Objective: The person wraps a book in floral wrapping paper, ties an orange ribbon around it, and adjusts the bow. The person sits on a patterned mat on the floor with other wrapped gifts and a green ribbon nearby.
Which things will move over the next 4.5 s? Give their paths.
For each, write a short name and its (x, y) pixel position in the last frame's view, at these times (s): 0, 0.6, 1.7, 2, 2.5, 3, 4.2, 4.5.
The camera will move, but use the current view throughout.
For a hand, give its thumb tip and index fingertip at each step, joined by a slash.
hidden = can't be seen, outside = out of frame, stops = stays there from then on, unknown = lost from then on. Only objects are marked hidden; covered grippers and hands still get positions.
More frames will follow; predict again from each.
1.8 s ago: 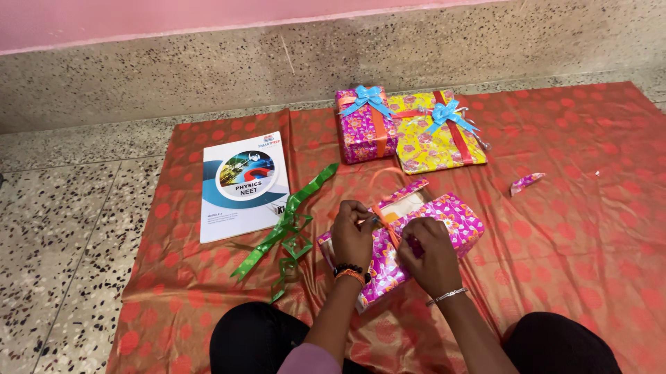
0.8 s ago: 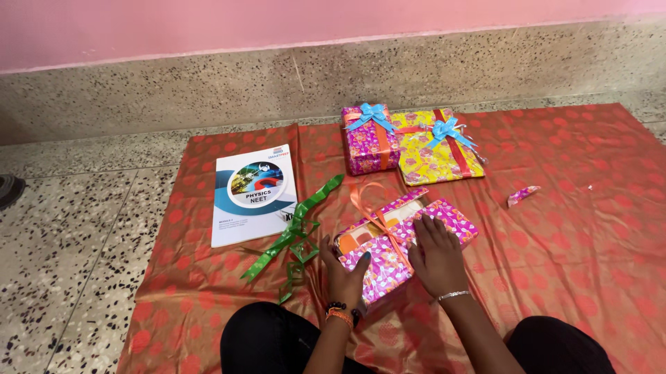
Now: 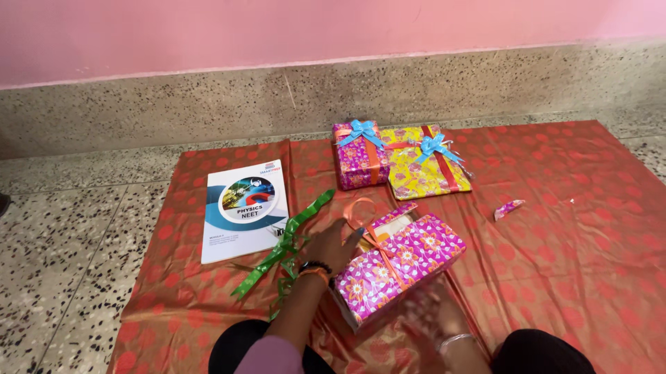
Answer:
glassware gift box: (398, 266) (402, 236) (393, 263) (394, 259) (392, 252) stops
magenta floral wrapping paper: (400, 266) (398, 252) (393, 263) (394, 259) (392, 252) stops
orange ribbon: (375, 242) (360, 267) (391, 248) (392, 246) (390, 244) stops
left hand: (360, 236)/(344, 226) (344, 263)/(339, 240) (367, 302)/(345, 265) (370, 316)/(346, 272) (369, 307)/(367, 296) (364, 307)/(356, 294) (358, 297)/(347, 281) (352, 293)/(342, 278)
right hand: (438, 283)/(424, 288) (422, 283)/(439, 248) (424, 273)/(425, 251) (420, 301)/(426, 261) (412, 308)/(414, 273) (410, 308)/(413, 272) (408, 304)/(414, 273) (417, 302)/(417, 271)

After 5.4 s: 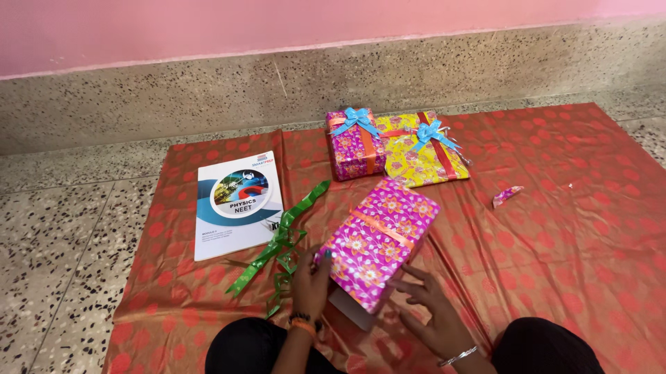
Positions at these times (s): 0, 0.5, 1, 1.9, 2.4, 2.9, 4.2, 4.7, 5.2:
orange ribbon: (381, 228) (376, 231) (377, 246) (377, 249) (379, 248) (379, 231) stops
left hand: (328, 257)/(324, 247) (340, 246)/(301, 233) (330, 243)/(308, 216) (383, 281)/(367, 223) (368, 280)/(368, 213) (372, 261)/(364, 199) (386, 265)/(380, 220) (389, 270)/(388, 245) (384, 278)/(378, 261)
right hand: (399, 313)/(391, 283) (428, 247)/(429, 224) (437, 262)/(436, 256) (441, 266)/(443, 261) (392, 308)/(391, 288) (389, 299)/(385, 286) (406, 282)/(404, 252) (404, 286)/(403, 249) (404, 289)/(403, 249)

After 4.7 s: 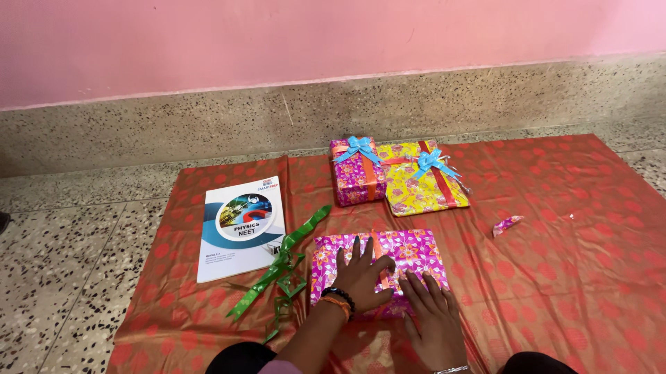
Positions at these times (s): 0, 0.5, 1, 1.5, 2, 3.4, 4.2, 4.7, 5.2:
left hand: (390, 297)/(389, 271) (384, 305)/(379, 287) (384, 307)/(376, 255) (397, 308)/(379, 255) (382, 290)/(353, 245) (341, 308)/(324, 286) (320, 299)/(323, 293) (323, 303)/(323, 300) (338, 306)/(333, 294)
right hand: (405, 314)/(404, 276) (405, 317)/(404, 276) (405, 316)/(404, 278) (402, 319)/(404, 276) (404, 313)/(405, 279) (336, 266)/(337, 238) (338, 264)/(339, 238) (337, 263)/(342, 234) (342, 264)/(354, 229)

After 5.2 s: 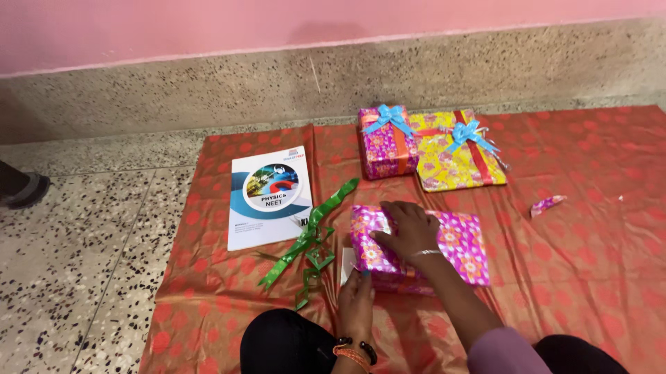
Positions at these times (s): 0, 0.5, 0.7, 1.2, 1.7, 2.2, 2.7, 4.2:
glassware gift box: (418, 249) (406, 242) (400, 245) (395, 249) stops
magenta floral wrapping paper: (418, 249) (407, 255) (401, 261) (395, 263) stops
orange ribbon: hidden (453, 227) (449, 222) (438, 210) (436, 210) (438, 210) hidden hidden
left hand: (367, 276)/(361, 264) (379, 256)/(374, 231) (367, 257)/(367, 238) (369, 262)/(373, 250) (371, 256)/(350, 238) (369, 255)/(310, 216) (368, 250)/(366, 229) (371, 253)/(365, 205)
right hand: (375, 236)/(387, 202) (438, 269)/(456, 240) (440, 274)/(447, 253) (436, 263)/(436, 254) (438, 266)/(437, 255) (435, 262)/(436, 247) (435, 261)/(426, 192) (437, 262)/(417, 212)

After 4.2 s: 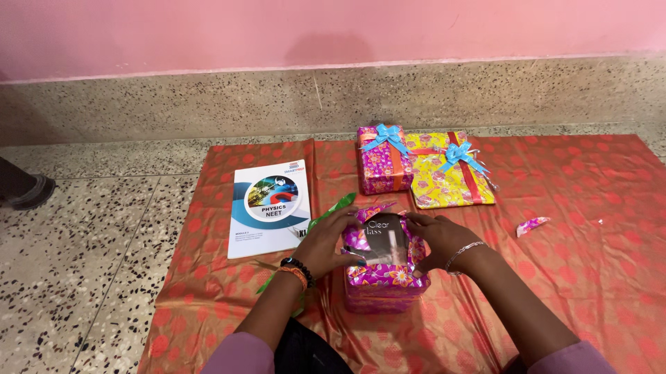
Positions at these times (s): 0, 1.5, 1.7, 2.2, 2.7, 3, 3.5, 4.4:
glassware gift box: (384, 262) (384, 262) (384, 259) (374, 252) (388, 254) (390, 251) (392, 262) (397, 266)
magenta floral wrapping paper: (384, 274) (383, 273) (384, 268) (374, 257) (388, 254) (390, 251) (392, 262) (397, 260)
orange ribbon: hidden hidden (426, 235) (405, 282) (402, 246) (397, 241) (402, 259) (424, 286)
left hand: (361, 263)/(358, 217) (381, 280)/(370, 223) (381, 273)/(369, 219) (368, 250)/(353, 207) (331, 240)/(333, 237) (332, 240)/(332, 231) (339, 282)/(343, 261) (396, 277)/(388, 242)
right hand: (423, 273)/(406, 225) (417, 266)/(415, 216) (438, 263)/(436, 252) (426, 276)/(409, 284) (456, 258)/(453, 248) (453, 275)/(456, 248) (461, 304)/(458, 286) (423, 282)/(415, 275)

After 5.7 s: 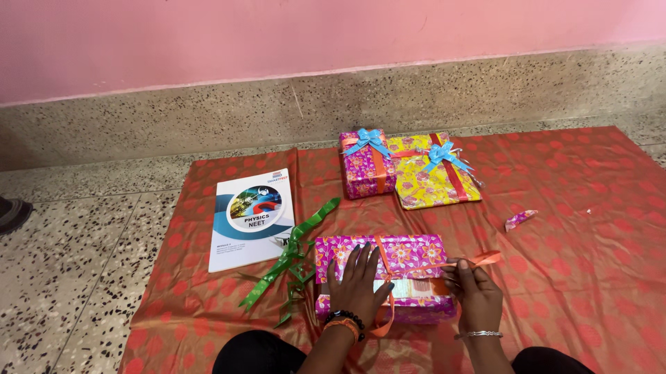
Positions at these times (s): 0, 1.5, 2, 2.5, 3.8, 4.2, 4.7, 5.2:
glassware gift box: (384, 278) (380, 276) (384, 279) (386, 280) (385, 280) (382, 281) (383, 295) (382, 295)
magenta floral wrapping paper: (384, 270) (380, 265) (384, 268) (385, 267) (385, 257) (381, 255) (381, 263) (380, 262)
orange ribbon: (416, 272) (412, 292) (403, 219) stops
left hand: (390, 284)/(374, 249) (377, 280)/(385, 260) (392, 300)/(381, 256) (370, 289)/(376, 256) (375, 306)/(359, 236) (368, 299)/(332, 242) (349, 302)/(320, 281) (365, 317)/(322, 282)
right hand: (466, 263)/(454, 261) (454, 280)/(451, 267) (505, 308)/(527, 264) (447, 302)/(448, 303) (420, 318)/(451, 253) (439, 282)/(461, 247) (450, 267)/(446, 252) (446, 272)/(439, 264)

